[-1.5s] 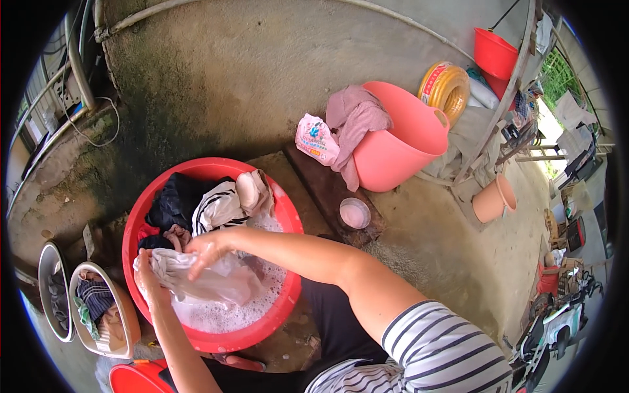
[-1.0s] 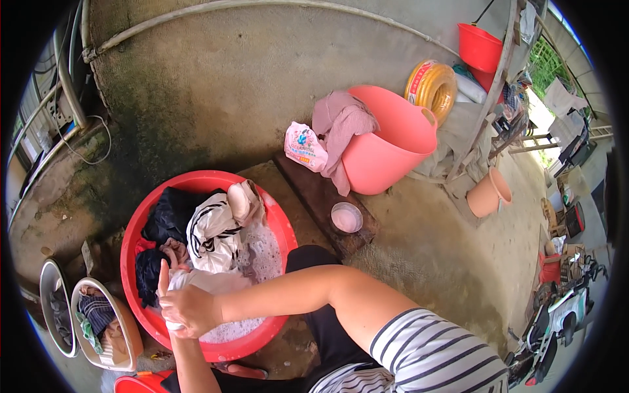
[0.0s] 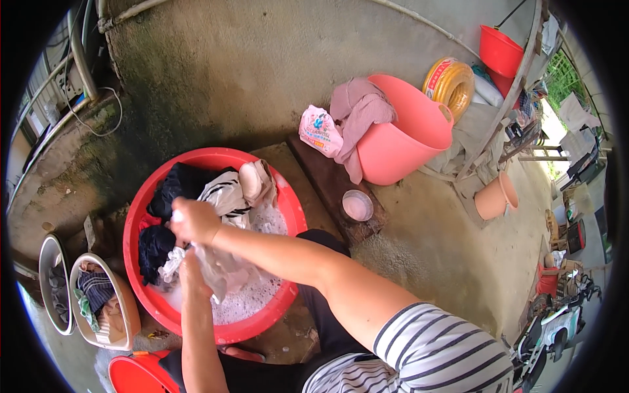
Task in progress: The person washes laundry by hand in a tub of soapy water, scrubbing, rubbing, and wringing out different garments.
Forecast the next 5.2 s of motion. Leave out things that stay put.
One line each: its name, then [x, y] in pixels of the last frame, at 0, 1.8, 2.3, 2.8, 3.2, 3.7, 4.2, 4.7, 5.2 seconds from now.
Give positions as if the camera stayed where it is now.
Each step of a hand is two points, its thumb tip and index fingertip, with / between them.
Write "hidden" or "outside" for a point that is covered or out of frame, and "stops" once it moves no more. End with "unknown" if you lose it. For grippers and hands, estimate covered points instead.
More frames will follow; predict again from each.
white T-shirt: [216, 267] [222, 286] [215, 266] [216, 289] [221, 282] [177, 275] [195, 275] [202, 272] [210, 273]
left hand: [192, 243]/[200, 239] [173, 252]/[181, 244] [175, 260]/[177, 251] [188, 259]/[194, 248] [175, 252]/[182, 245] [131, 245]/[152, 234] [153, 250]/[173, 242] [159, 253]/[173, 240] [170, 252]/[183, 243]
right hand: [182, 229]/[186, 221] [165, 267]/[176, 264] [168, 295]/[174, 288] [175, 250]/[188, 253] [168, 267]/[179, 264] [163, 287]/[158, 276] [173, 304]/[172, 288] [166, 266]/[168, 254] [174, 240]/[182, 234]

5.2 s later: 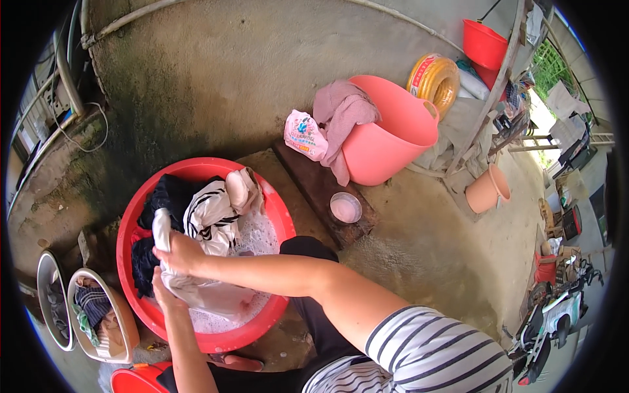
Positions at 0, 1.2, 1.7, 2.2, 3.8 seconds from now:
white T-shirt: [197, 285] [183, 307] [183, 291] [207, 309] [169, 278]
left hand: [156, 265]/[169, 256] [144, 298]/[144, 278] [175, 281]/[177, 269] [163, 280]/[176, 271] [107, 287]/[112, 283]
right hand: [158, 253]/[166, 247] [215, 309]/[196, 294] [162, 262]/[154, 256] [157, 286]/[165, 280] [210, 174]/[222, 174]

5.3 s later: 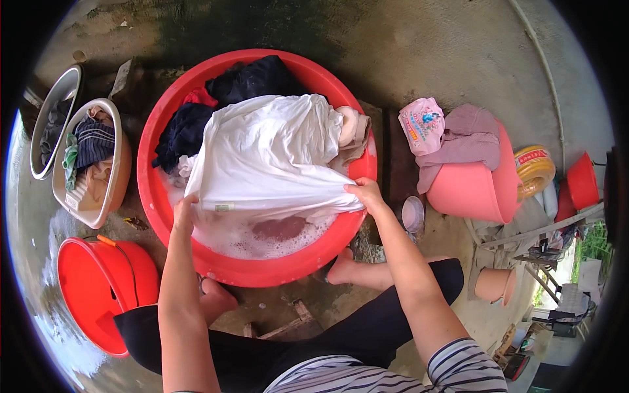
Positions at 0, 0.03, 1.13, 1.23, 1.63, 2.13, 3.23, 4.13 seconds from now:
white T-shirt: [270, 162] [273, 161] [275, 161] [268, 161] [275, 163] [280, 188] [266, 189] [298, 185]
left hand: [196, 196]/[198, 197] [198, 197]/[200, 198] [212, 201]/[210, 198] [209, 199]/[208, 198] [204, 195]/[212, 199] [200, 201]/[210, 194] [188, 143]/[211, 156] [294, 145]/[301, 150]
right hand: [345, 189]/[348, 188] [350, 186]/[353, 185] [399, 222]/[404, 218] [405, 212]/[409, 211] [276, 186]/[278, 185] [253, 200]/[257, 189] [317, 146]/[302, 143] [297, 125]/[301, 126]

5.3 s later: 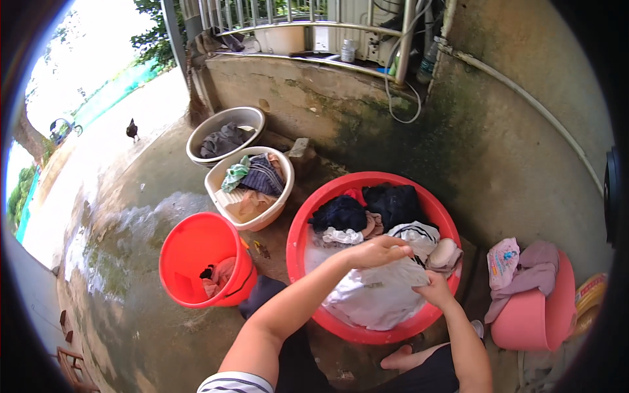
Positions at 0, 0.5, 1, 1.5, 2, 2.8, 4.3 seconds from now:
white T-shirt: [378, 290] [395, 259] [385, 271] [372, 283] [403, 256] [407, 279] [371, 284]
left hand: [409, 254]/[408, 254] [387, 228]/[397, 233] [384, 241]/[388, 250] [381, 241]/[388, 248] [366, 259]/[368, 243] [425, 248]/[420, 253] [381, 252]/[382, 252]
right hand: [415, 289]/[414, 281] [405, 257]/[409, 249] [368, 262]/[373, 261] [388, 238]/[391, 244] [440, 213]/[430, 224] [424, 297]/[429, 280] [375, 247]/[383, 245]

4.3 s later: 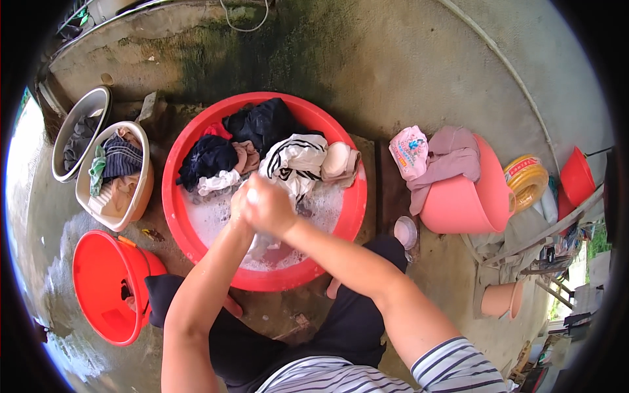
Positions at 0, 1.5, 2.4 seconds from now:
white T-shirt: [263, 231] [247, 201] [276, 239]
left hand: [260, 189]/[263, 188] [199, 177]/[203, 175] [260, 234]/[268, 228]
right hand: [246, 189]/[256, 184] [297, 202]/[293, 193] [276, 224]/[285, 219]

